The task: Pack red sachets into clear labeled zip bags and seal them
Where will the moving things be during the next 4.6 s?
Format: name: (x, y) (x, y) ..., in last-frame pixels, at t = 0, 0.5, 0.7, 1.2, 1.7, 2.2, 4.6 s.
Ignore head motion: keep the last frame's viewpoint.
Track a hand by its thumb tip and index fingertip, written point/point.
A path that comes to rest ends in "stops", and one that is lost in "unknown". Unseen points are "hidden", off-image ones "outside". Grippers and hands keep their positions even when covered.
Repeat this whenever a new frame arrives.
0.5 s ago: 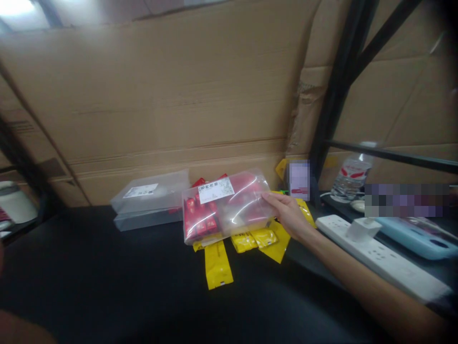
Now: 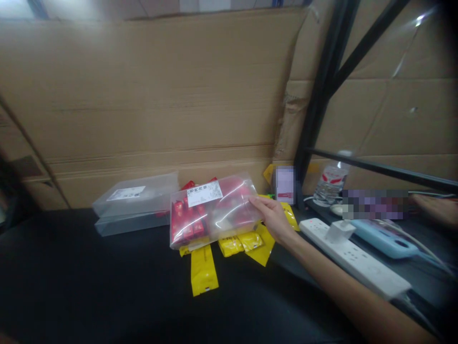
clear labeled zip bag: (213, 211) (218, 209) (219, 208) (238, 186) (241, 183) (232, 187) hidden
yellow sachet: (203, 270) (203, 270) (203, 270) (204, 272) (197, 252) (197, 246) (183, 220)
cream sachet with calligraphy: (197, 247) (197, 247) (197, 247) (197, 247) (206, 227) (207, 230) (216, 222)
yellow sachet: (250, 240) (250, 240) (250, 240) (250, 240) (250, 240) (250, 240) (265, 243)
yellow sachet: (263, 248) (263, 248) (263, 248) (263, 248) (263, 248) (263, 248) (284, 251)
right hand: (250, 200)/(245, 201) (254, 195)/(249, 198) (254, 195)/(248, 197) (274, 183)/(269, 184) (279, 182)/(274, 181) (270, 186)/(265, 184) (265, 257)/(268, 232)

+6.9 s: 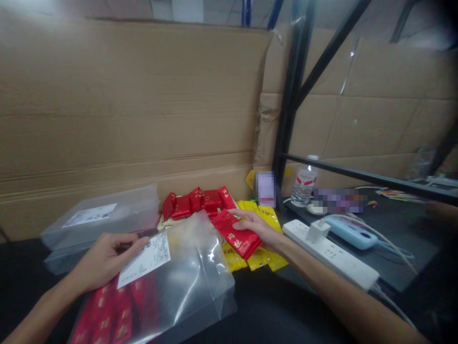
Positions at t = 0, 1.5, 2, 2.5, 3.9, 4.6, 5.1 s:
clear labeled zip bag: hidden (164, 302) (187, 289) (193, 270) (194, 269) (197, 272) (194, 265)
red sachet: (236, 234) (206, 282) (213, 265) (218, 250) (214, 265) (189, 284) (195, 278)
right hand: (233, 229)/(224, 215) (207, 283)/(195, 273) unknown

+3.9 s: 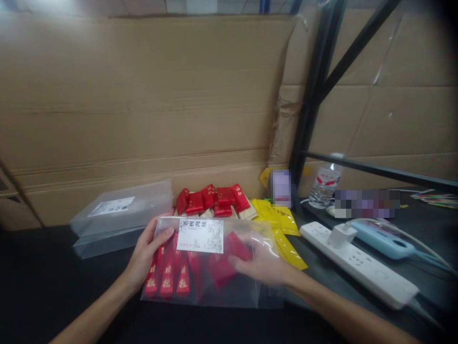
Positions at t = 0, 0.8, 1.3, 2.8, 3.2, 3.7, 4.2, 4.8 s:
clear labeled zip bag: (209, 263) (212, 266) (209, 258) (210, 257) (208, 257) (205, 255) (200, 237) (199, 239)
red sachet: (229, 260) (204, 277) (210, 271) (207, 271) (207, 268) (205, 266) (198, 247) (203, 249)
red sachet: (240, 198) (240, 198) (240, 198) (240, 198) (244, 196) (262, 181) (270, 199) (244, 213)
left hand: (174, 227)/(171, 215) (175, 230)/(172, 216) (172, 226)/(170, 214) (173, 225)/(171, 214) (174, 225)/(170, 214) (173, 225)/(168, 213) (164, 222)/(158, 215) (167, 224)/(160, 214)
right hand: (227, 261)/(219, 253) (221, 281)/(206, 255) (252, 225)/(250, 234) (250, 225)/(240, 208) (254, 208)/(248, 201) (273, 192)/(275, 183) (276, 197)/(272, 194) (253, 212)/(251, 206)

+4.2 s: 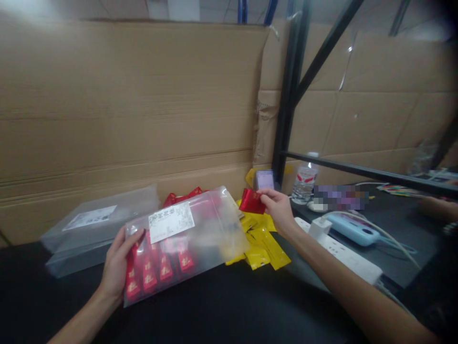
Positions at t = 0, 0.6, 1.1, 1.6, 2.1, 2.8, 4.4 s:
clear labeled zip bag: (186, 244) (186, 246) (188, 244) (191, 252) (192, 257) (192, 259) (195, 270)
red sachet: (185, 254) (190, 256) (188, 256) (196, 265) (197, 269) (194, 270) (194, 285)
red sachet: (252, 201) (227, 217) (218, 217) (216, 234) (205, 258) (203, 263) (206, 279)
left hand: (148, 231)/(142, 224) (151, 233)/(144, 224) (151, 232)/(143, 227) (155, 235)/(149, 227) (159, 236)/(154, 227) (158, 236)/(154, 228) (162, 238)/(159, 227)
right hand: (259, 198)/(256, 196) (238, 215)/(236, 209) (236, 211)/(227, 209) (229, 248)/(215, 231) (219, 251)/(206, 253) (227, 241)/(215, 241) unknown

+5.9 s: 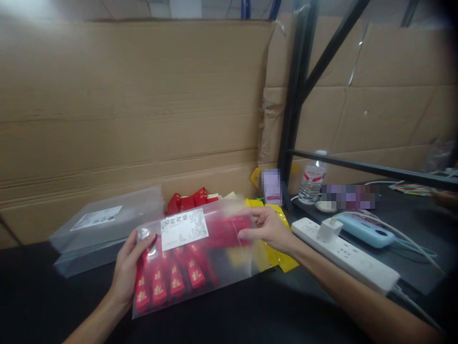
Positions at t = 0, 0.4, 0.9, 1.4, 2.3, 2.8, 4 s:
clear labeled zip bag: (197, 258) (198, 263) (202, 269) (201, 267) (200, 265) (204, 272) (203, 268)
red sachet: (195, 269) (200, 276) (201, 283) (198, 281) (196, 281) (199, 290) (201, 286)
red sachet: (208, 265) (211, 269) (209, 275) (206, 272) (205, 270) (208, 278) (217, 280)
red sachet: (230, 230) (223, 250) (218, 276) (213, 279) (212, 277) (217, 287) (229, 274)
red sachet: (214, 207) (214, 207) (214, 207) (214, 207) (214, 207) (214, 207) (227, 201)
left hand: (160, 233)/(153, 228) (164, 237)/(159, 229) (166, 237)/(163, 226) stops
right hand: (238, 235)/(231, 218) (231, 272)/(219, 242) (240, 300)/(227, 273) (230, 282)/(217, 261) (238, 234)/(233, 239) (242, 223)/(231, 212) (240, 229)/(228, 210)

